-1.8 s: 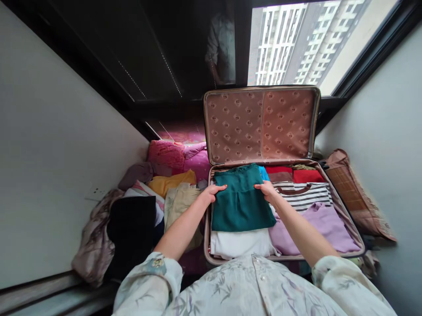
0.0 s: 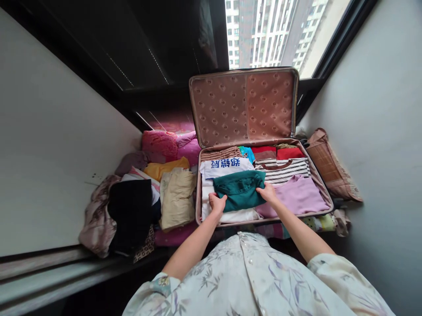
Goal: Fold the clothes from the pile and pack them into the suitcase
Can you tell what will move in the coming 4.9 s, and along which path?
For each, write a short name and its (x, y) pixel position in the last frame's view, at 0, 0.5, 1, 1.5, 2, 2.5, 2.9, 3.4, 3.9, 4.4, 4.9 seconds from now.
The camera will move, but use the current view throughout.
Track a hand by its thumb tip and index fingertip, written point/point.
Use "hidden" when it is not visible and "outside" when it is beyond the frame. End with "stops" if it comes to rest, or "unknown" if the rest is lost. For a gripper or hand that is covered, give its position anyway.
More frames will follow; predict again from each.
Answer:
dark green garment: (239, 190) (242, 188) (276, 176) (285, 174) (283, 175) (283, 175) (287, 179) stops
plain cream folded garment: (178, 198) (178, 198) (178, 198) (178, 198) (178, 198) (178, 198) (178, 198) (178, 198) (177, 195) (164, 198) (190, 205)
left hand: (225, 196)/(218, 194) (228, 195)/(225, 195) (261, 184)/(259, 184) (268, 180)/(266, 172) (282, 187)/(279, 174) (276, 185)/(276, 171) (199, 199)/(198, 191) (159, 220)/(153, 216) (173, 213)/(165, 208) (156, 203)/(160, 200) (167, 201)/(176, 196)

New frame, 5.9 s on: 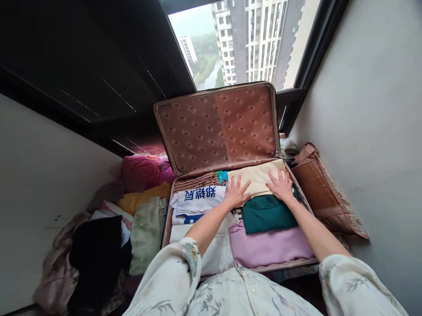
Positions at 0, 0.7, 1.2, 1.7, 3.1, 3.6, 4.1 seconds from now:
plain cream folded garment: (258, 179) (270, 177) stops
sheer cream top with faint floral print: (147, 233) (147, 233) (147, 233) (147, 234) (151, 236) (129, 247) (201, 253)
left hand: (250, 196)/(249, 181) (154, 241)/(160, 231) (158, 254)/(147, 246) (145, 255)/(148, 247) (151, 263)/(151, 261) (94, 283)/(94, 278) (175, 249)/(175, 244)
right hand: (267, 183)/(270, 173) (257, 209)/(263, 197) (187, 248)/(190, 234) (152, 240)/(153, 233) (146, 215)/(148, 218) (149, 227)/(151, 224) (221, 248)/(224, 242)

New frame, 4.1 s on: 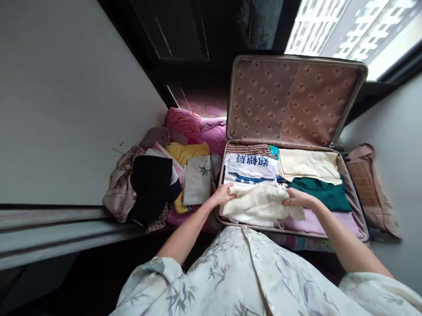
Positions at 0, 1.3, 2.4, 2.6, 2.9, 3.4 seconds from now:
sheer cream top with faint floral print: (258, 205) (265, 178) (265, 176) (268, 164) (267, 167) (268, 171)
left hand: (234, 195)/(234, 192) (241, 156)/(240, 154) (242, 163)/(240, 161) unknown
right hand: (284, 204)/(282, 201) (306, 170)/(306, 169) (289, 170)/(289, 170) (300, 158)/(299, 156) (285, 200)/(286, 194) (307, 203)/(303, 196)

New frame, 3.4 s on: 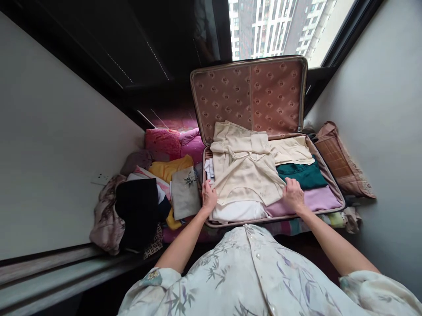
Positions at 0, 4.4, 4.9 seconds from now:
sheer cream top with faint floral print: (245, 167) (286, 100) (301, 114)
left hand: (215, 189)/(216, 180) outside unknown
right hand: (286, 187)/(282, 182) outside unknown

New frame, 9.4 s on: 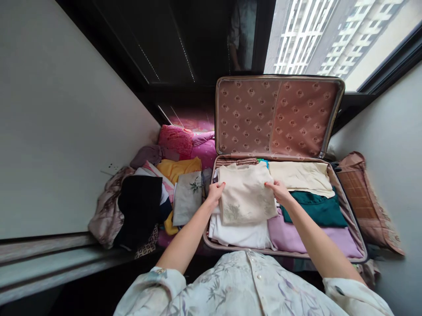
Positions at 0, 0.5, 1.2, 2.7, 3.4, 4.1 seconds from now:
sheer cream top with faint floral print: (247, 193) (251, 220) (296, 225) (299, 175) (305, 177) (305, 177)
left hand: (229, 181)/(225, 187) (234, 225)/(232, 211) (262, 213)/(259, 215) (299, 192)/(300, 178) (202, 203)/(205, 201) (185, 216)/(181, 213)
right hand: (264, 183)/(263, 184) (275, 220)/(271, 213) (334, 222)/(331, 223) (305, 183)/(307, 174) (309, 189)/(315, 178) (190, 219)/(187, 213)

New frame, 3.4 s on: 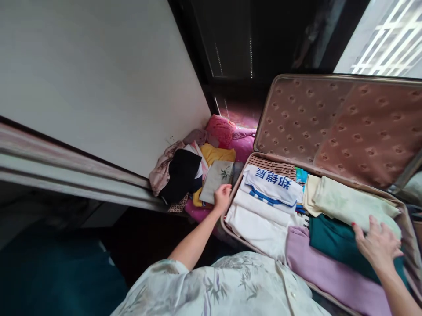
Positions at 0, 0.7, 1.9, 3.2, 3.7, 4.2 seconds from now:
white garment with bamboo print: (217, 181) (215, 182) (218, 179) (327, 276) (294, 237) (294, 239)
left hand: (227, 190)/(230, 189) (210, 195)/(208, 192) (208, 195)/(209, 191) (290, 257)/(286, 250) (278, 221)/(274, 215) (276, 231)/(274, 222)
right hand: (355, 222)/(371, 215) (214, 199)/(213, 193) (218, 170)/(220, 169) (347, 284)/(360, 291) (328, 241)/(337, 245) (330, 255)/(331, 258)

